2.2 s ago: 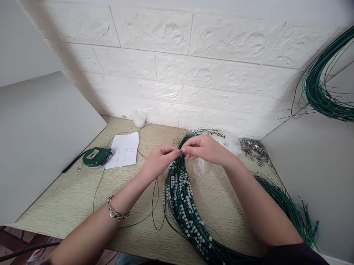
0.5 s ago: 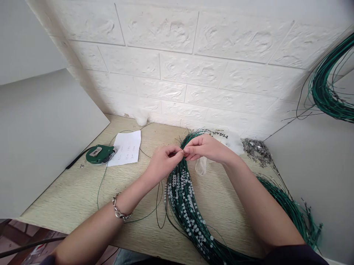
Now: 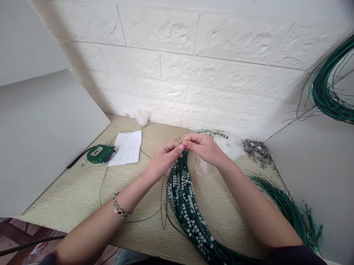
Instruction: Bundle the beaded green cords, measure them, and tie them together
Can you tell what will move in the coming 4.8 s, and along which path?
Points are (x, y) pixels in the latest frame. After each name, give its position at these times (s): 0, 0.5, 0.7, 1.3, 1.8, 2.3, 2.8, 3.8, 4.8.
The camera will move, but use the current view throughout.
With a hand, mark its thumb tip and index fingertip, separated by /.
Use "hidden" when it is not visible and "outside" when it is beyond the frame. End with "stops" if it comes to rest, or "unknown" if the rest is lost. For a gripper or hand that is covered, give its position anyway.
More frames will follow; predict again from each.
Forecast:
single thin dark green cord: (164, 229) (168, 221) (168, 220) (200, 202) (204, 203) (203, 210) (202, 210) (200, 210) (197, 208)
left hand: (185, 145)/(182, 156) (174, 138)/(175, 140) (174, 138)/(176, 141) (177, 141)/(178, 140) (181, 143)/(180, 145) (180, 142)/(180, 146) (180, 146)/(181, 147) (180, 145)/(180, 146) (179, 143)/(179, 146)
right hand: (183, 143)/(182, 148) (177, 140)/(177, 146) (173, 144)/(172, 148) (191, 129)/(194, 133) (191, 136)/(193, 141) (187, 147)/(190, 154) (185, 150)/(187, 158) (185, 148)/(188, 156) (183, 144)/(181, 130)

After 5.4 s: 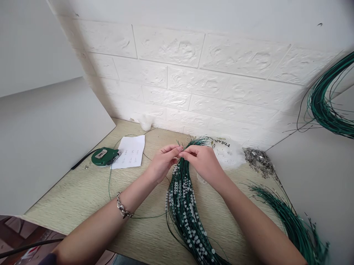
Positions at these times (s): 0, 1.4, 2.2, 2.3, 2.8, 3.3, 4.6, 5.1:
single thin dark green cord: (168, 223) (170, 239) (171, 234) (172, 235) (171, 236) (172, 235) (172, 237) (173, 238)
left hand: (182, 149)/(182, 150) (189, 153)/(189, 155) (187, 154)/(188, 155) (187, 153)/(188, 155) (182, 152)/(185, 153) (184, 153)/(187, 154) (188, 153)/(184, 160) (187, 156)/(181, 163)
right hand: (181, 153)/(183, 160) (222, 151)/(221, 154) (190, 154)/(190, 163) (189, 153)/(188, 160) (189, 154)/(184, 157) (187, 149)/(185, 150) (188, 152)/(186, 153) (187, 154)/(187, 155)

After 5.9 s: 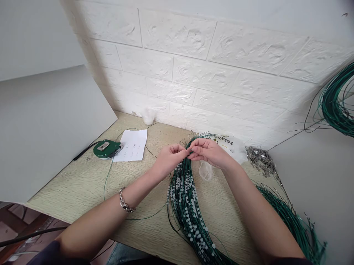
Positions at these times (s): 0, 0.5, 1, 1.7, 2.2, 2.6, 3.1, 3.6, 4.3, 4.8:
single thin dark green cord: (175, 230) (176, 231) (176, 232) (175, 230) (169, 225) (172, 218) (200, 206) stops
left hand: (192, 150)/(185, 157) (191, 151)/(185, 158) (193, 150)/(191, 158) (189, 145)/(188, 151) (178, 140)/(181, 141) (180, 139)/(183, 142) (185, 141)/(184, 147) (187, 144)/(186, 144) (185, 144)/(183, 145) (185, 144)/(185, 141)
right hand: (192, 149)/(191, 150) (190, 149)/(190, 151) (190, 149)/(191, 151) (192, 139)/(190, 145) (176, 152)/(179, 150) (180, 147)/(178, 149) (184, 142)/(184, 146) (186, 145)/(186, 148) (185, 145)/(185, 149) (189, 142)/(188, 146)

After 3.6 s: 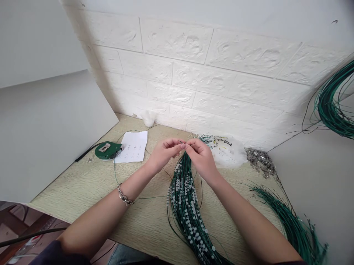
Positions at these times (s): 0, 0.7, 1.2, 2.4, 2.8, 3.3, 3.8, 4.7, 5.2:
single thin dark green cord: (200, 205) (200, 206) (199, 204) (199, 204) (200, 203) (199, 204) (199, 205) (202, 207) (241, 210)
right hand: (185, 146)/(185, 149) (184, 147)/(184, 150) (188, 143)/(187, 147) (188, 148)/(186, 152) (188, 149)/(187, 152) (188, 147)/(185, 151) (188, 149)/(186, 141) (189, 144)/(188, 148) (263, 111)/(253, 120)

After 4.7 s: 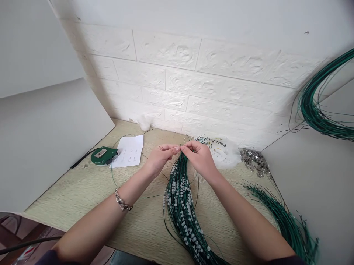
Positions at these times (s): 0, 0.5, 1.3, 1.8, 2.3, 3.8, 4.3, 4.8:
single thin dark green cord: (195, 208) (231, 209) (226, 226) (207, 216) (205, 211) (208, 212) (209, 212) (205, 214)
right hand: (182, 147)/(182, 151) (246, 115)/(239, 123) (204, 139)/(204, 142) (187, 158)/(187, 159) (188, 157)/(187, 159) (187, 158)/(185, 160) (186, 159)/(183, 160) (183, 158)/(180, 162)

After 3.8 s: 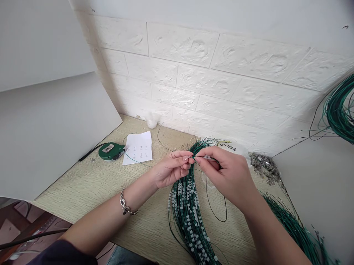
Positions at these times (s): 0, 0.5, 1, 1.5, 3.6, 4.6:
single thin dark green cord: (223, 221) (223, 221) (219, 222) (215, 222) (233, 220) (245, 221)
left hand: (189, 160)/(192, 155) (189, 160)/(192, 155) (187, 159)/(187, 155) (187, 160)/(188, 156) (209, 137)/(214, 144) (211, 149)/(210, 151)
right hand: (200, 160)/(197, 161) (199, 160)/(194, 162) (195, 159)/(192, 163) (196, 161)/(194, 166) (221, 145)/(216, 149) (231, 140)/(227, 143)

